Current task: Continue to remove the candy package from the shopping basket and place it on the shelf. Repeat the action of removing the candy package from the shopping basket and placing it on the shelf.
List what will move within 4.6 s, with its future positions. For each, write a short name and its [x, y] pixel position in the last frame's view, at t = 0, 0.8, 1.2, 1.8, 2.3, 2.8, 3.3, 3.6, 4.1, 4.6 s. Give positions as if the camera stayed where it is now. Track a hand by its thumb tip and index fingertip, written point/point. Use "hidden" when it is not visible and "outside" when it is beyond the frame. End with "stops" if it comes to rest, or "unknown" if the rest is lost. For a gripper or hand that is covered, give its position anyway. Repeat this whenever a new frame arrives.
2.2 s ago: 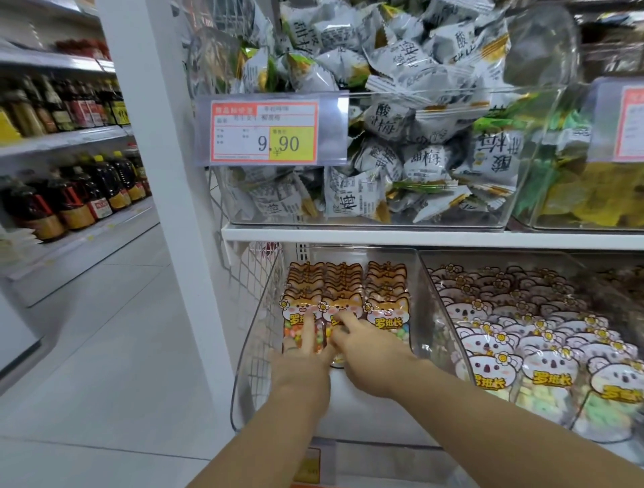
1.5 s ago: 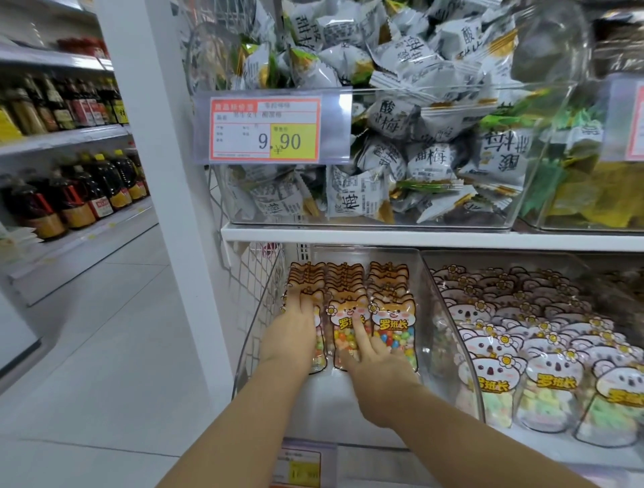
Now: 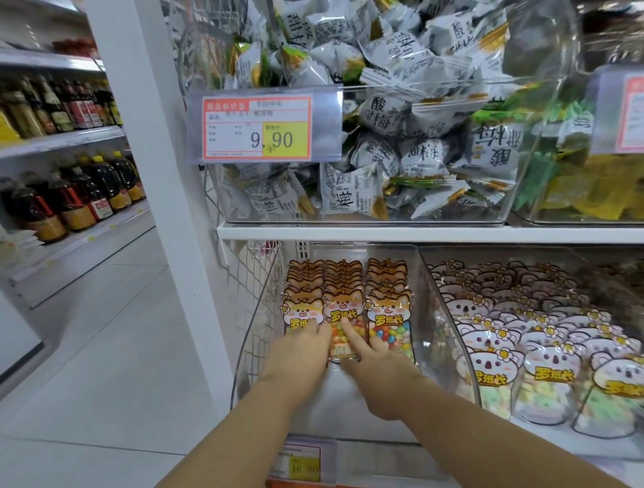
left hand: [317, 354]/[323, 333] [312, 374]/[336, 349] [319, 379]/[332, 350] [319, 380]/[329, 359] outside outside outside outside outside outside
right hand: [369, 385]/[342, 359] [381, 380]/[374, 349] [380, 377]/[370, 340] [379, 380]/[371, 357] outside outside outside outside outside outside

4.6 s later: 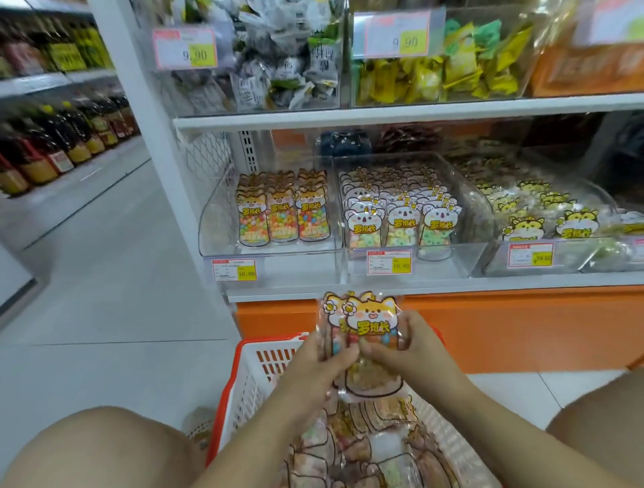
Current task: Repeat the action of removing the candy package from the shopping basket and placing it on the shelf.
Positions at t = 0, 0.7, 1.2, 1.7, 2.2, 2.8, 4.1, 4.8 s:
bunch of orange dog candy packs: [364, 342] [294, 222] [274, 212] [280, 222] [282, 225] [283, 222] stops
left hand: [361, 350]/[354, 329] [263, 221]/[260, 213] [235, 219]/[225, 185] [245, 231]/[238, 186] [268, 257]/[286, 241] [264, 261]/[291, 240] [257, 250]/[272, 241] [257, 249]/[274, 239]
right hand: [361, 351]/[376, 323] [318, 223]/[325, 215] [289, 219]/[296, 212] [311, 224]/[316, 212] [317, 230]/[328, 206] [307, 250]/[294, 237] [314, 255]/[306, 246] [309, 250]/[302, 237]

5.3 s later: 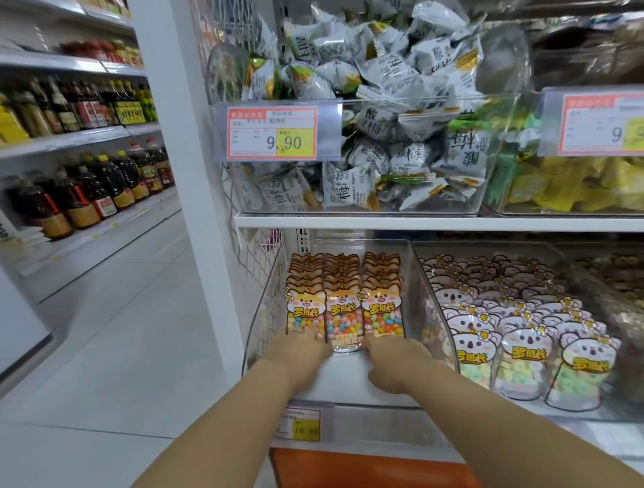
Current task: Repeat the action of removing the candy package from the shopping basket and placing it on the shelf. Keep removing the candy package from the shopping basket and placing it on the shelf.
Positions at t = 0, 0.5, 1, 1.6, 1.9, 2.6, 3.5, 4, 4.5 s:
bunch of white koala candy packs: hidden hidden outside outside outside outside outside outside [555, 335]
left hand: [310, 355]/[331, 345] [349, 386]/[363, 359] outside outside outside outside outside outside [555, 340]/[468, 259]
right hand: [376, 368]/[367, 347] [392, 406]/[379, 379] outside outside outside outside outside outside [599, 342]/[589, 312]

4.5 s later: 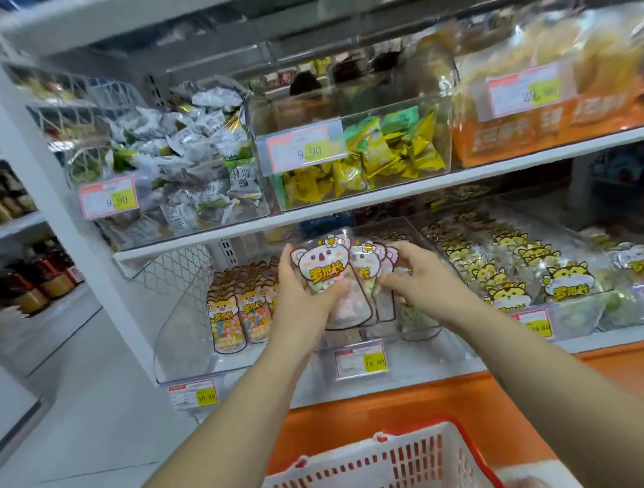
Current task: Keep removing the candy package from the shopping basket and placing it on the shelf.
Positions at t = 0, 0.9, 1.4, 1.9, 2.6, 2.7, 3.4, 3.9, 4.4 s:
bunch of white koala candy packs: [344, 282] [310, 286] [329, 294] [367, 294] [372, 307] stops
left hand: [347, 285]/[293, 245] [323, 283]/[270, 252] [338, 299]/[289, 260] [377, 298]/[332, 256] [350, 301]/[339, 263] [348, 316]/[345, 274] [325, 323]/[333, 279] [363, 325]/[360, 340] [376, 331]/[379, 343]
right hand: [379, 280]/[370, 261] [420, 304]/[416, 302] [391, 303]/[399, 294] [390, 291]/[384, 267] [432, 302]/[417, 278] [430, 302]/[413, 279] [424, 303]/[405, 277] [397, 320]/[416, 329] [398, 325]/[417, 330]

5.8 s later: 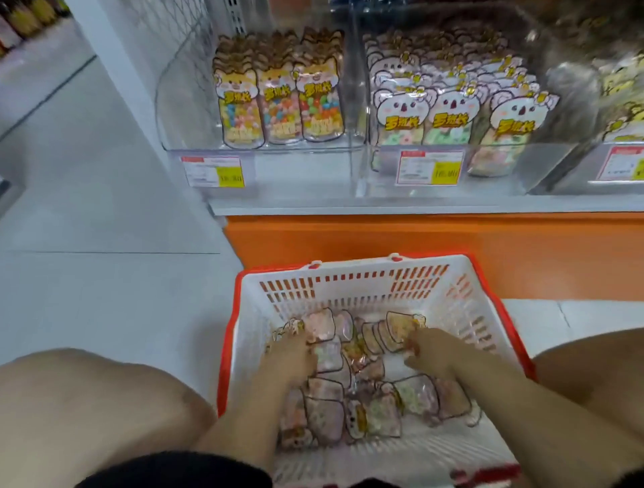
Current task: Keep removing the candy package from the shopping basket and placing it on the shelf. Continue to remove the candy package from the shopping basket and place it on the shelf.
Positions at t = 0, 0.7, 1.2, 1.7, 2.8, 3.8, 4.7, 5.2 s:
bunch of orange dog candy packs: [402, 327] [411, 327] [409, 316] [365, 297] [239, 108] [278, 118] [288, 118] [286, 117]
left hand: [316, 354]/[312, 341] [330, 371]/[327, 350] [336, 356]/[333, 342] [348, 278]/[377, 297] [150, 76]/[166, 79] [230, 109]/[227, 83] [273, 150]/[268, 144] [280, 160]/[271, 140]
right hand: [404, 360]/[405, 348] [391, 367]/[377, 321] [412, 322]/[399, 296] [370, 340]/[350, 320] [283, 77]/[288, 62] [294, 94]/[298, 75] [284, 163]/[288, 151] [279, 165]/[282, 141]

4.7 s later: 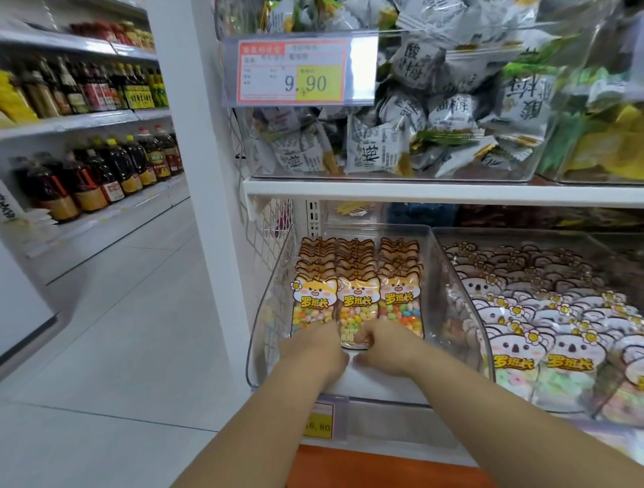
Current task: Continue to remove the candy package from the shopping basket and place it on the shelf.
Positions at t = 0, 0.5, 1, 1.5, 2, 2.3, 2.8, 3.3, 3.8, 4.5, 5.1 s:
white koala candy pack: outside outside outside outside outside outside outside outside outside [586, 392] [585, 391]
white koala candy pack: outside outside outside outside outside outside outside outside [596, 386] [549, 358] [507, 373]
left hand: [345, 351]/[337, 339] [355, 367]/[340, 335] [397, 393]/[407, 365] outside outside outside outside outside [634, 365]/[601, 342] [556, 354]/[560, 328] [500, 381]/[498, 340]
right hand: [354, 364]/[356, 347] [351, 371]/[351, 336] [457, 440]/[430, 404] outside outside outside outside outside outside [595, 362]/[576, 354] [592, 353]/[575, 349]

